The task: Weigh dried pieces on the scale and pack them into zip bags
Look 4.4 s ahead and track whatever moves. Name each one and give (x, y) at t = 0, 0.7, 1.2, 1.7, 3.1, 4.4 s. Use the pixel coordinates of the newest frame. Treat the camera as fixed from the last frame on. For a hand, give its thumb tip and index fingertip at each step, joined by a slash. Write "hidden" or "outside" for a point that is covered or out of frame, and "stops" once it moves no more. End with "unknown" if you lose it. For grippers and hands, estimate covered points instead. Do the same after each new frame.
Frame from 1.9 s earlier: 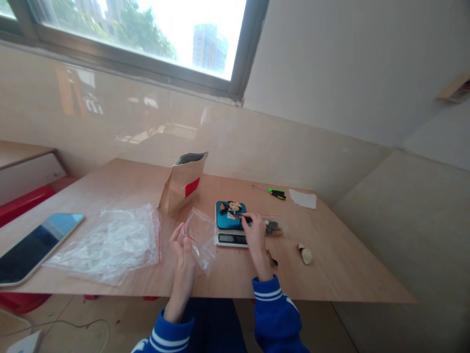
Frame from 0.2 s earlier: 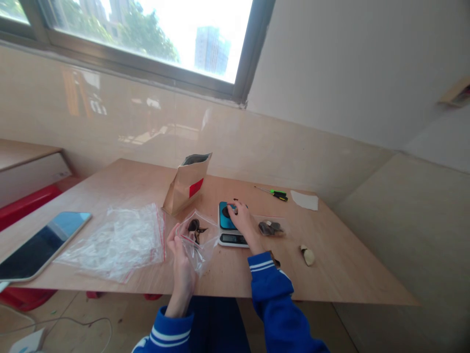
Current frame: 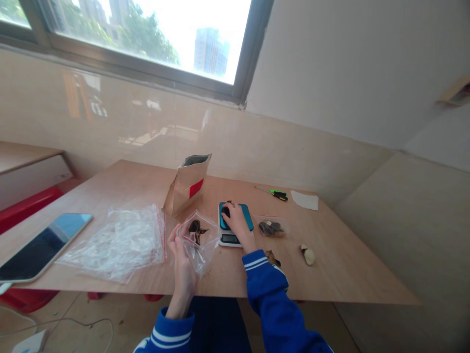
clear zip bag with red seal: (200, 243) (198, 246) (197, 245) (221, 256) (228, 271) (235, 270)
bunch of dark and pale dried slices: (227, 211) (197, 231) (196, 234) (209, 253) (235, 277) (240, 275)
left hand: (177, 235)/(179, 225) (180, 235)/(180, 226) (175, 236)/(178, 227) (187, 236)/(199, 228) (199, 243)/(203, 253) (201, 252)/(200, 255)
right hand: (224, 213)/(222, 208) (203, 224)/(194, 219) (211, 244)/(207, 242) (246, 233)/(238, 237) (258, 252)/(250, 254) (269, 261)/(263, 260)

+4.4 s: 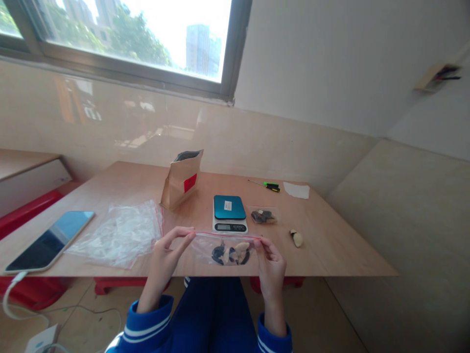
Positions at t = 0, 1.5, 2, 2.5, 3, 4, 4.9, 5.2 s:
left hand: (193, 235)/(194, 238) (198, 229)/(198, 231) (192, 228)/(191, 230) (205, 232)/(205, 235) (207, 234)/(207, 232) (207, 236)/(207, 237) (211, 238)/(208, 240) (212, 240)/(212, 238)
right hand: (255, 239)/(251, 241) (248, 236)/(244, 238) (246, 238)/(243, 239) (250, 237)/(247, 238) (242, 238)/(240, 239) (247, 238)/(244, 240) (239, 241)/(240, 245) (241, 241)/(239, 241)

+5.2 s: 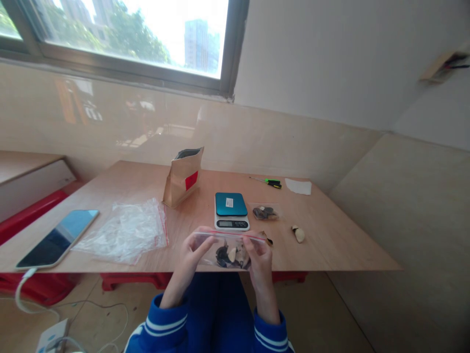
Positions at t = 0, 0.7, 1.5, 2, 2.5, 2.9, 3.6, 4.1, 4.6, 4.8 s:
clear zip bag with red seal: (228, 250) (223, 251) (223, 253) (224, 253) (219, 257) (212, 253) (267, 206) (273, 213) stops
bunch of dark and pale dried slices: (232, 256) (225, 255) (223, 260) (224, 258) (220, 263) (215, 259) (269, 209) (275, 217) stops
pale oval dried slice: (299, 234) (299, 234) (299, 234) (299, 234) (299, 234) (299, 234) (299, 234) (299, 233) (237, 202) (237, 204)
left hand: (214, 236)/(214, 234) (214, 237)/(213, 239) (220, 242)/(219, 241) (222, 241)/(222, 242) (195, 224)/(209, 237) (183, 223)/(187, 247) (183, 225)/(191, 227) (173, 224)/(180, 226) (170, 226)/(177, 228) (163, 225)/(171, 227)
right hand: (243, 236)/(241, 237) (232, 239)/(233, 242) (227, 246)/(226, 248) (227, 241)/(227, 245) (234, 253)/(223, 249) (231, 250)/(222, 240) (282, 198)/(283, 199) (295, 235)/(294, 228) (234, 203)/(233, 196) (251, 215)/(246, 210)

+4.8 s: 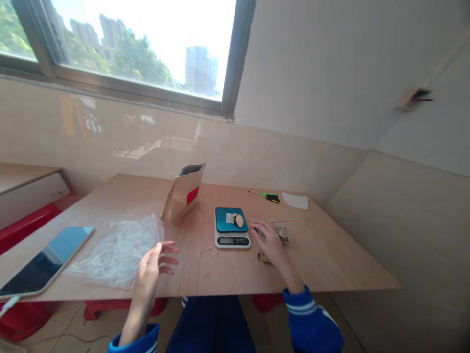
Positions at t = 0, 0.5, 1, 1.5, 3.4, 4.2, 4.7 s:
brown paper pouch with red label: (184, 194) (184, 194) (184, 194) (193, 194) (187, 218) (197, 217) (192, 204)
brown curled dried slice: (263, 258) (242, 232) (228, 220) stops
handful of tan dried slices: hidden hidden hidden hidden hidden (206, 220) (223, 183)
left hand: (164, 244)/(172, 245) (175, 242)/(182, 244) (167, 195)/(168, 189) (193, 180)/(193, 181) (199, 215)/(200, 214) (198, 205)/(196, 207) (191, 185)/(189, 187)
right hand: (253, 232)/(247, 226) (241, 238)/(240, 225) (243, 231)/(238, 219) (243, 218)/(234, 208) (197, 215)/(191, 211) (212, 215)/(197, 211) (230, 188)/(228, 181)

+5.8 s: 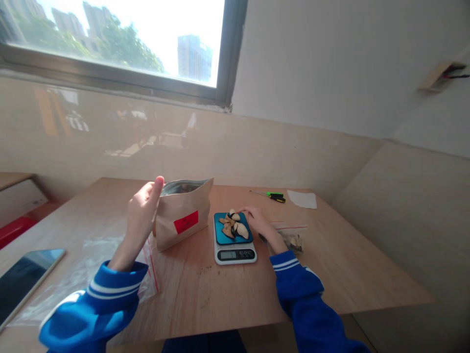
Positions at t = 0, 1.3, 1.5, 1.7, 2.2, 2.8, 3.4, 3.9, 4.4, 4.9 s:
clear zip bag with red seal: hidden hidden hidden (125, 265) (182, 253) (189, 277) (195, 261) (205, 248) stops
left hand: (161, 181)/(167, 193) (174, 206)/(158, 192) (156, 231)/(146, 219) (146, 273)/(146, 264) (194, 296)/(197, 283) (204, 292)/(209, 280) (186, 267)/(183, 255) (198, 258)/(193, 244) (206, 250)/(200, 238) (193, 252)/(188, 243)
right hand: (246, 215)/(235, 215) (301, 303)/(285, 298) (300, 304)/(285, 299) (295, 303)/(280, 299) (229, 281)/(221, 269) (209, 281)/(204, 286) (231, 234)/(232, 220) (231, 234)/(231, 223) (215, 242)/(200, 227) (220, 223)/(223, 209)

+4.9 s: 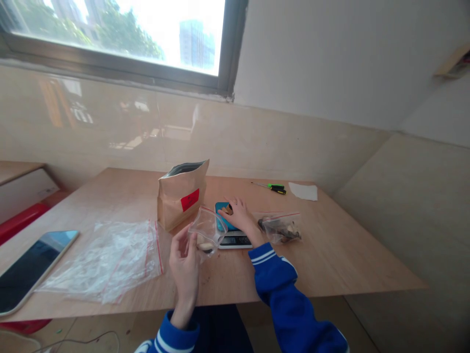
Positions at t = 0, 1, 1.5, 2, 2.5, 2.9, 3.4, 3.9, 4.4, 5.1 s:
clear zip bag with red seal: (207, 233) (205, 237) (214, 231) (217, 264) (230, 270) (234, 280) (234, 271) (237, 280) (234, 279) (238, 279)
handful of tan dried slices: (228, 210) (205, 228) (213, 233) (218, 271) (231, 273) (235, 279) (236, 280) (241, 284) (237, 286) (239, 279)
left hand: (195, 235)/(190, 227) (193, 234)/(188, 227) (196, 247)/(201, 233) (191, 244)/(192, 248) (199, 251)/(203, 253) (198, 262)/(201, 264) (200, 256)/(205, 251) (205, 260)/(202, 258) (200, 258)/(201, 255) (212, 257)/(210, 254)
right hand: (221, 211)/(224, 199) (208, 219)/(206, 207) (222, 236)/(222, 217) (245, 256)/(245, 261) (269, 252)/(260, 250) (278, 260)/(269, 258) (272, 261)/(264, 249) (272, 259)/(262, 260) (267, 259)/(259, 261) (270, 259)/(263, 255)

